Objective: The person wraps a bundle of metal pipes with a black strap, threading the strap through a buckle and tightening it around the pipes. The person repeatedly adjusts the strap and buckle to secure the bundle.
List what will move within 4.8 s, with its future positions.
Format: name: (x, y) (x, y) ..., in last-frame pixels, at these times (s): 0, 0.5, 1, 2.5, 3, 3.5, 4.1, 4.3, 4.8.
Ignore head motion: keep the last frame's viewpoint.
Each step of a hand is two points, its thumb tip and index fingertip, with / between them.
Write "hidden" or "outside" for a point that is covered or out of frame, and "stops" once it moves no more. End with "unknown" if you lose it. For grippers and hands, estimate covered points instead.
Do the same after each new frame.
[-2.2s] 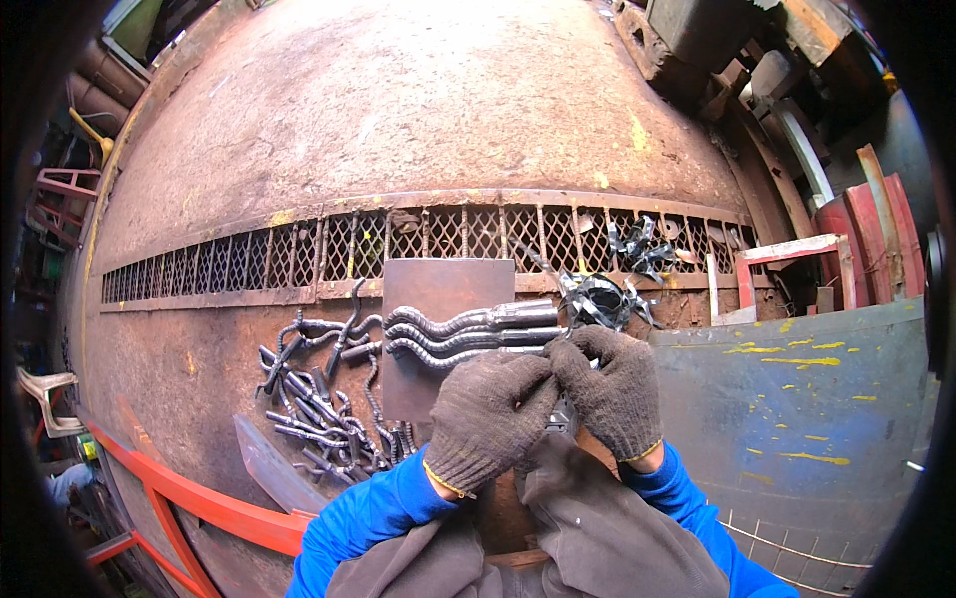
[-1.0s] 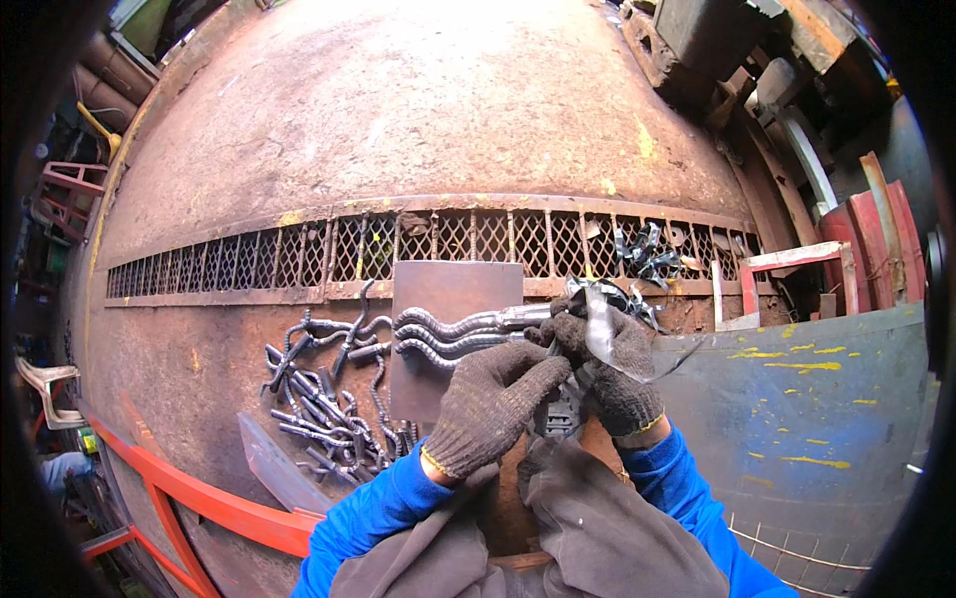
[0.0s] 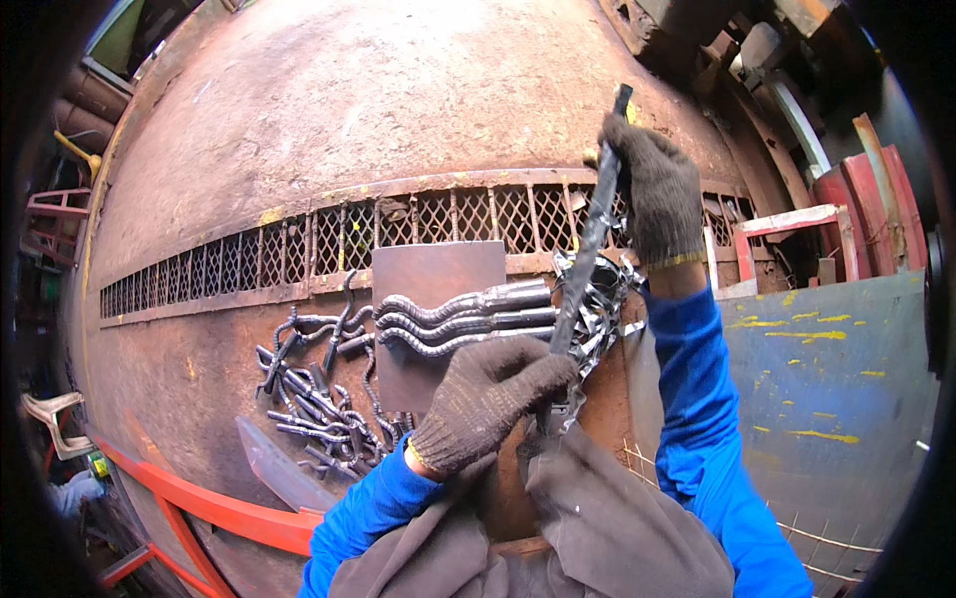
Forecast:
black plastic strap: (589, 247) (469, 327) (432, 318) (452, 260) (495, 334) (522, 332) (518, 376) (497, 368) (524, 340)
left hand: (563, 366)/(564, 371) (445, 290)/(453, 280) (372, 294)/(381, 278) (442, 291)/(462, 279) (501, 325)/(530, 331) (524, 409)/(539, 359) (442, 346)/(483, 330) (471, 361)/(514, 369) (474, 370)/(492, 318)
right hand: (612, 125)/(601, 138) (599, 232)/(606, 194) (542, 374)/(534, 354) (672, 359)/(646, 363) (508, 417)/(488, 390) (541, 310)/(487, 275) (501, 346)/(478, 318) (489, 391)/(464, 343) (520, 366)/(510, 321)

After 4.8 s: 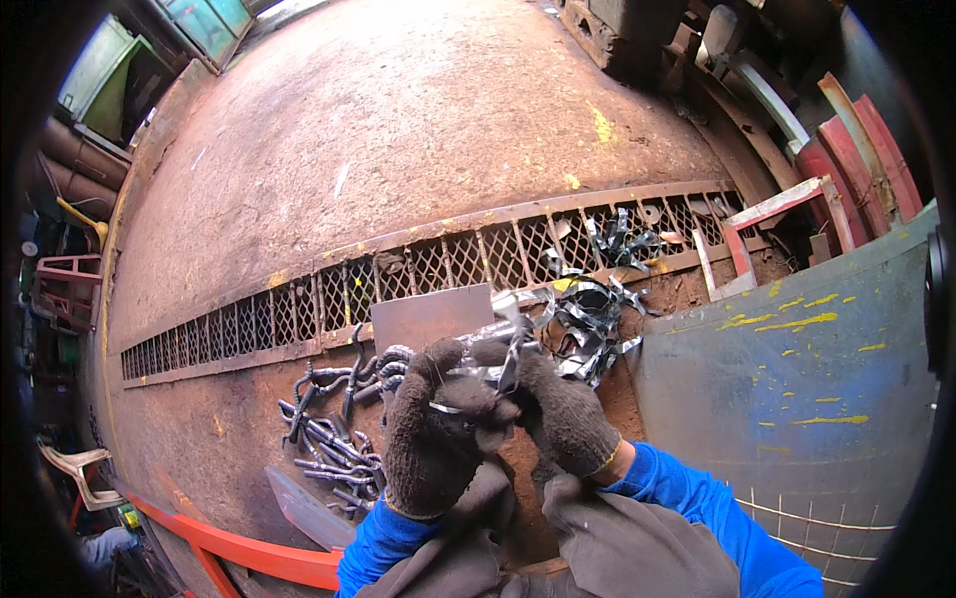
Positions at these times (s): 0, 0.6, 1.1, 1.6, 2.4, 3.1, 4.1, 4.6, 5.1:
black plastic strap: (508, 374) (526, 361) (511, 365) (507, 366) (500, 351) (534, 375) (552, 358) (521, 358) (514, 389)
left hand: (453, 407)/(468, 359) (515, 395)/(518, 386) (485, 378)/(513, 380) (491, 363)/(512, 363) (495, 371)/(520, 363) (521, 400)/(518, 355) (529, 412)/(537, 377) (469, 350)/(496, 336) (436, 366)/(471, 333)
right hand: (514, 397)/(501, 357) (535, 353)/(525, 334) (532, 374)/(534, 360) (541, 412)/(523, 380) (548, 412)/(508, 381) (547, 380)/(554, 330) (542, 383)/(569, 320) (533, 401)/(542, 342) (532, 404)/(527, 349)

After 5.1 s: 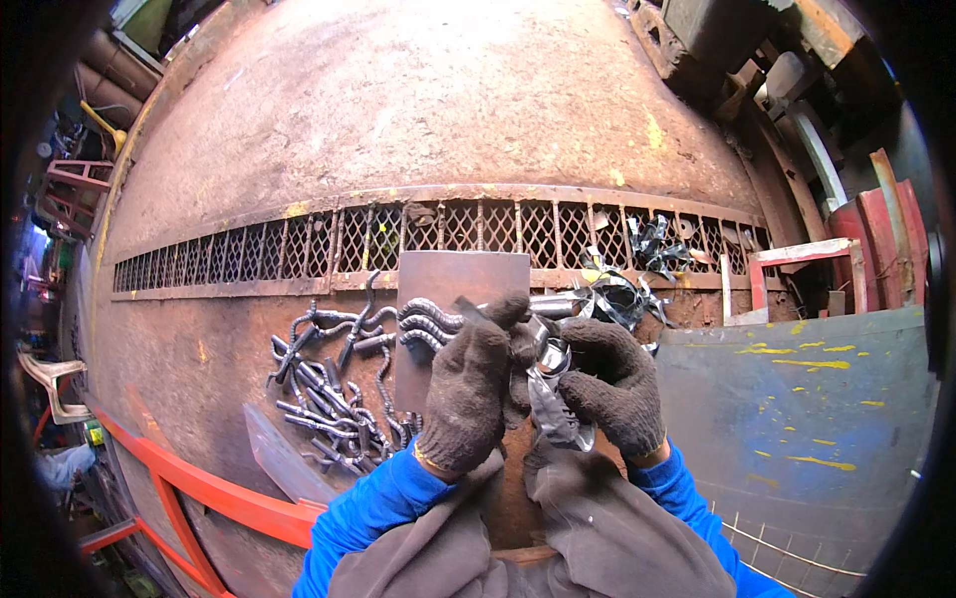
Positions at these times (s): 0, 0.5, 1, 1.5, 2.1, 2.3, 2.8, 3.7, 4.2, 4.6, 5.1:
black plastic strap: (547, 368) (564, 360) (558, 363) (556, 334) (561, 332) (560, 338) (562, 340) (551, 332) (562, 336) (560, 341) (576, 338)
left hand: (477, 328)/(511, 301) (538, 349)/(545, 330) (545, 354)/(553, 342) (536, 345)/(540, 360) (542, 345)/(534, 331) (536, 345)/(529, 323) (546, 352)/(551, 324) (544, 348)/(532, 317) (551, 369)/(541, 329) (538, 349)/(539, 338) (554, 367)/(553, 367)
right hand: (560, 386)/(565, 329) (568, 362)/(580, 331) (571, 369)/(565, 345) (582, 351)/(574, 342) (584, 355)/(588, 333) (579, 361)/(583, 337) (560, 375)/(566, 348) (557, 374)/(558, 346) (567, 359)/(573, 346) (606, 338)/(598, 337) (643, 306)/(627, 300)

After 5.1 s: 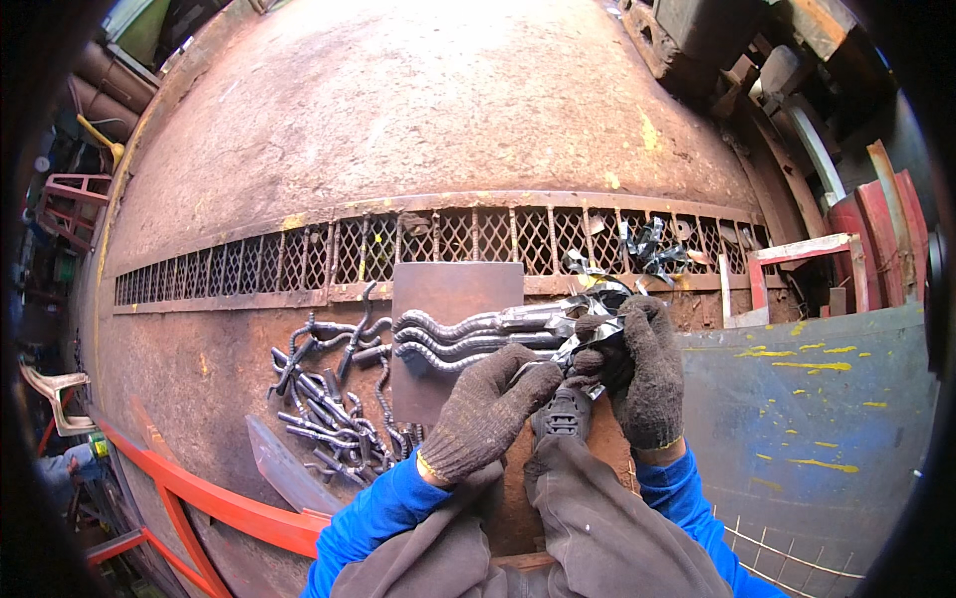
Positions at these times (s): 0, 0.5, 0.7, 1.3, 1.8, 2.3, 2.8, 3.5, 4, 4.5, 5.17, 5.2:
black plastic strap: (571, 347) (590, 349) (593, 350) (606, 360) (607, 374) (611, 363) (589, 374) (613, 342) (533, 358) (555, 359) (558, 372) (558, 371)
left hand: (549, 377)/(549, 376) (563, 388)/(568, 372) (562, 394)/(564, 385) (565, 393)/(572, 395) (576, 393)/(555, 335) (598, 411)/(597, 387) (577, 384)/(575, 369) (583, 388)/(594, 384) (519, 341)/(546, 343) (540, 354)/(557, 354) (543, 360)/(559, 365) (545, 361)/(561, 367)
right hand: (638, 313)/(622, 308) (656, 291)/(643, 294) (659, 290)/(647, 295) (673, 284)/(657, 294) (663, 282)/(648, 292) (641, 300)/(632, 295) (633, 344)/(637, 325) (679, 307)/(653, 279) (576, 392)/(563, 366) (570, 383)/(567, 367) (597, 366)/(598, 359) (592, 366)/(592, 360)

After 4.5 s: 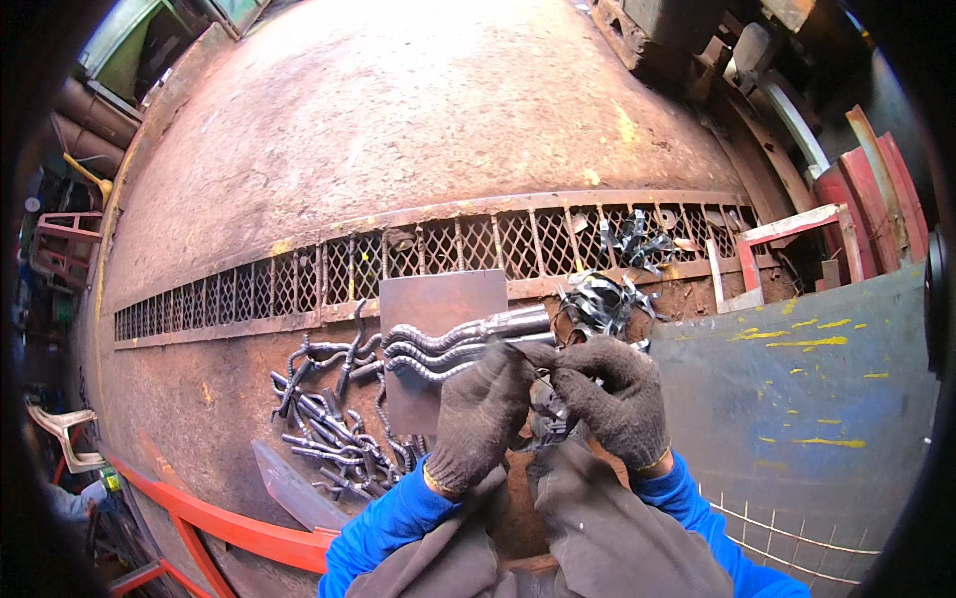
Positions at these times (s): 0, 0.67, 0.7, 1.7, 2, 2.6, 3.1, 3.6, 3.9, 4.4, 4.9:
black plastic strap: (538, 362) (541, 374) (542, 374) (572, 375) (568, 376) (588, 342) (589, 344) (539, 355) (527, 367) (543, 365) (542, 347)
left hand: (521, 358)/(540, 356) (524, 363)/(544, 367) (528, 365)/(546, 369) (558, 388)/(566, 401) (559, 389)/(565, 406) (574, 390)/(580, 399) (568, 394)/(581, 379) (559, 409)/(554, 352) (546, 405)/(543, 369) (547, 400)/(543, 369) (545, 384)/(539, 351)
right hand: (553, 384)/(551, 369) (578, 365)/(581, 358) (573, 366)/(575, 359) (559, 348)/(545, 353) (560, 352)/(545, 353) (596, 330)/(574, 330) (623, 315)/(581, 309) (596, 351)/(591, 350) (613, 333)/(611, 326) (624, 306)/(623, 303) (576, 370)/(564, 330)

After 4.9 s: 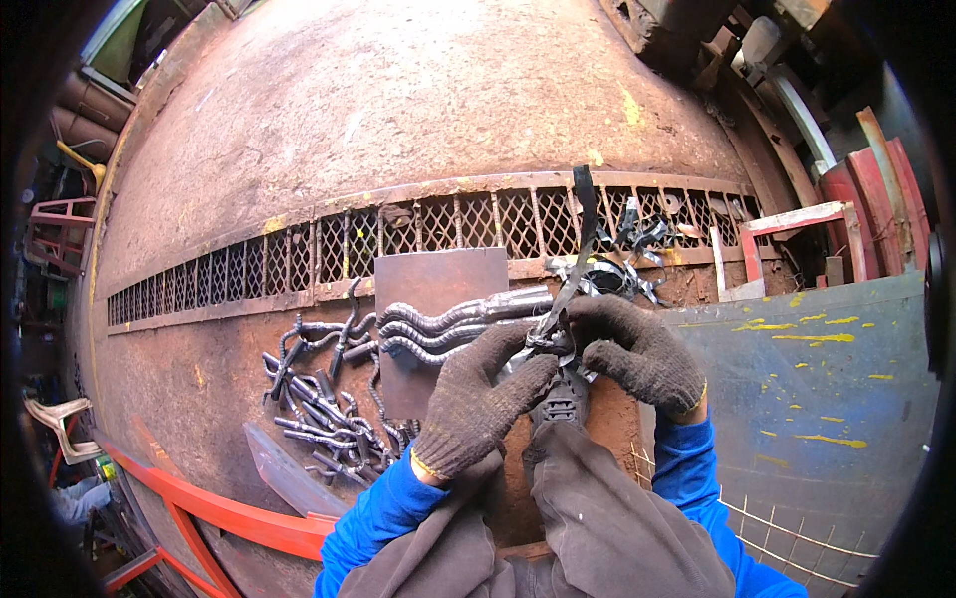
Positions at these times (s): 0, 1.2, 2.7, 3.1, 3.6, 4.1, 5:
black plastic strap: (547, 329) (602, 331) (571, 345) (568, 350) (571, 351) (568, 331) (561, 323)
left hand: (550, 369)/(544, 333) (553, 367)/(562, 364) (537, 362)/(549, 366) (552, 373)/(546, 330) (551, 376)/(550, 353) (512, 344)/(521, 331) (453, 318)/(465, 304)
right hand: (582, 355)/(570, 312) (605, 333)/(597, 315) (575, 372)/(562, 331) (575, 370)/(563, 347) (574, 378)/(570, 353) (591, 350)/(592, 323) (588, 355)/(588, 325)

